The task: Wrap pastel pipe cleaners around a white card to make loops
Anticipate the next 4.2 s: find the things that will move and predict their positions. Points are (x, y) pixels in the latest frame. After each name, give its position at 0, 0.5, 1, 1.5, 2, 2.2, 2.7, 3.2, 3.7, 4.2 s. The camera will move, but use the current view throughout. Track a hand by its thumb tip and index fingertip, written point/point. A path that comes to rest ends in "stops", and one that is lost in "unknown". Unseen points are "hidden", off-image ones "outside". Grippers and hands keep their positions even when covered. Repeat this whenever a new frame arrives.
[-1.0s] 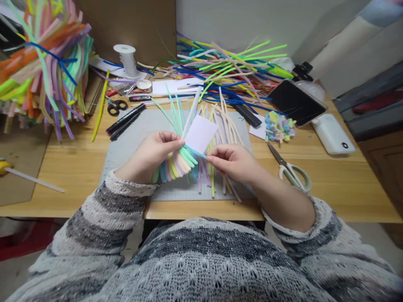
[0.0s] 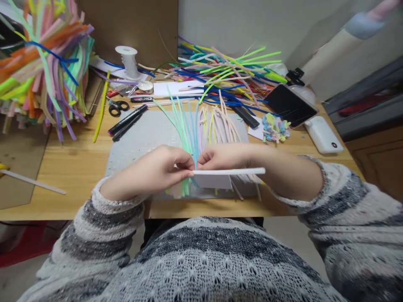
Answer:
pastel pipe cleaner loops on a white stem: (184, 183) (171, 169) (176, 171) (176, 170) (177, 168) (177, 168) (175, 173) (170, 172) (167, 171) (169, 161)
small white card: (212, 180) (194, 169) hidden hidden hidden hidden hidden (191, 164) (189, 154) (200, 133)
left hand: (192, 174)/(191, 176) (172, 167)/(170, 170) (175, 168)/(171, 169) (172, 169)/(172, 169) (172, 169)/(172, 169) (172, 169)/(172, 170) (172, 169)/(172, 170) (172, 163)/(174, 162) (173, 155)/(173, 157) (180, 138)/(178, 139)
right hand: (201, 175)/(207, 177) (182, 163)/(183, 166) (180, 167)/(181, 167) (182, 166)/(181, 167) (185, 159)/(184, 161) (188, 160)/(187, 163) (184, 174)/(181, 173) (188, 178)/(179, 167) (188, 176)/(185, 175) (199, 164)/(198, 166)

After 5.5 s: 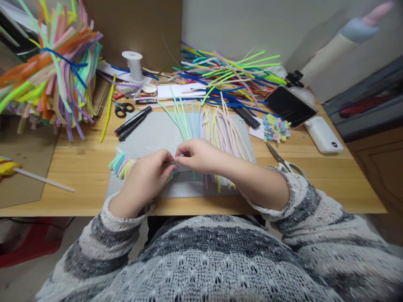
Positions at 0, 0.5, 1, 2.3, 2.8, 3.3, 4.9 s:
pastel pipe cleaner loops on a white stem: (174, 168) (174, 170) (177, 170) (177, 170) (177, 169) (177, 169) (166, 161)
left hand: (172, 167)/(171, 164) (173, 167)/(172, 168) (174, 168)/(174, 168) (178, 168)/(175, 167) (177, 167)/(174, 167) (177, 167)/(175, 169) (170, 149)/(170, 152)
right hand: (177, 159)/(177, 163) (178, 167)/(181, 170) (178, 164)/(181, 165) (179, 166)/(182, 166) stops

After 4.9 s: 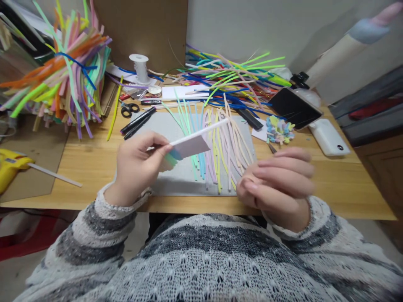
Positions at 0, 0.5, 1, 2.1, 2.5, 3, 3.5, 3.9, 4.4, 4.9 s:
pastel pipe cleaner loops on a white stem: (169, 159) (193, 163) (192, 158) (199, 159) (198, 160) (196, 162) (199, 168) stops
small white card: (191, 147) (216, 154) (238, 135) (237, 142) stops
left hand: (173, 148)/(172, 151) (203, 151)/(201, 152) (199, 145)/(195, 146) (202, 146)/(201, 145) (205, 150)/(203, 147) (204, 148)/(202, 147) (208, 156)/(207, 157) stops

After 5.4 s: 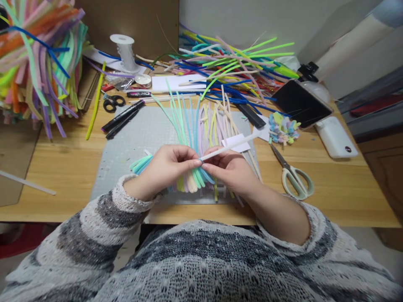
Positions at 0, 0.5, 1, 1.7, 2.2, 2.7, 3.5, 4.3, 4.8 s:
pastel pipe cleaner loops on a white stem: (190, 179) (190, 180) (188, 189) (190, 180) (188, 184) (190, 181) (190, 174) (192, 179) (192, 180)
left hand: (202, 164)/(200, 165) (203, 165)/(199, 166) (202, 173)/(200, 175) (203, 167)/(198, 172) (200, 168)/(193, 174) (200, 167)/(197, 165) (200, 160)/(198, 161) (199, 164)/(198, 167) (197, 164)/(196, 167)
right hand: (201, 167)/(202, 161) (201, 167)/(201, 161) (203, 171)/(204, 170) (206, 169)/(200, 168) (202, 171)/(197, 171) (200, 163)/(203, 161) (202, 164)/(199, 166) (203, 165)/(206, 164) (203, 164)/(206, 164)

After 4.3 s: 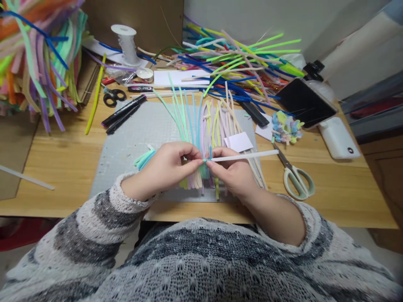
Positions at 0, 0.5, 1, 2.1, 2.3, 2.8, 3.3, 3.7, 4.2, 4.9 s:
pastel pipe cleaner loops on a white stem: (194, 177) (194, 178) (193, 178) (192, 181) (192, 182) (188, 185) (191, 182) (192, 184) (191, 181) (187, 172)
left hand: (201, 161)/(200, 164) (199, 161)/(198, 164) (198, 161)/(197, 164) (201, 166)/(198, 169) (200, 163)/(200, 164) (199, 167)/(199, 169) (199, 171)/(200, 169) (199, 168)/(201, 169) (203, 163)/(201, 165) (196, 153)/(193, 157)
right hand: (206, 163)/(208, 162) (206, 162)/(209, 161) (206, 161)/(207, 160) (202, 165)/(206, 161) (202, 165)/(207, 161) (203, 164)/(204, 163) (200, 170)/(206, 169) (201, 171)/(206, 163) (204, 166)/(203, 168) (250, 159)/(247, 156)

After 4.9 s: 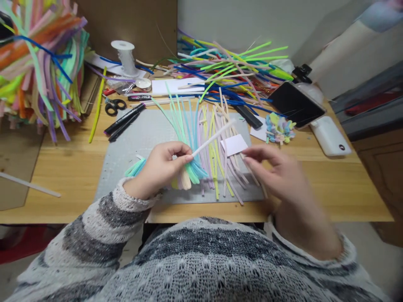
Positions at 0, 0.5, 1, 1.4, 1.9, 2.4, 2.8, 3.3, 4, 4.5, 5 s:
pastel pipe cleaner loops on a white stem: (186, 174) (186, 174) (183, 184) (182, 187) (182, 188) (182, 188) (183, 191) (184, 191) (189, 179) (189, 175) (191, 170)
large scissors with pale handles: (284, 171) (286, 172) (236, 170) (219, 167) (215, 163) (211, 164) (210, 165) (210, 166) (293, 163) (288, 163) (288, 163)
left hand: (194, 157)/(192, 161) (193, 150)/(190, 150) (195, 159)/(192, 158) (197, 161)/(194, 161) (198, 161)/(196, 160) (199, 163)/(195, 162) (202, 165)/(196, 167) (203, 168)/(201, 166) (196, 160)/(194, 163) (195, 157)/(193, 160) (197, 157)/(196, 155)
right hand: (245, 161)/(243, 158) (286, 181)/(292, 181) (237, 179)/(242, 163) (224, 173)/(227, 162) (224, 167)/(225, 163) (220, 170)/(222, 165) (213, 169)/(221, 169) (213, 170)/(222, 175) (283, 168)/(297, 174) (233, 165)/(230, 157) (198, 162)/(196, 160)

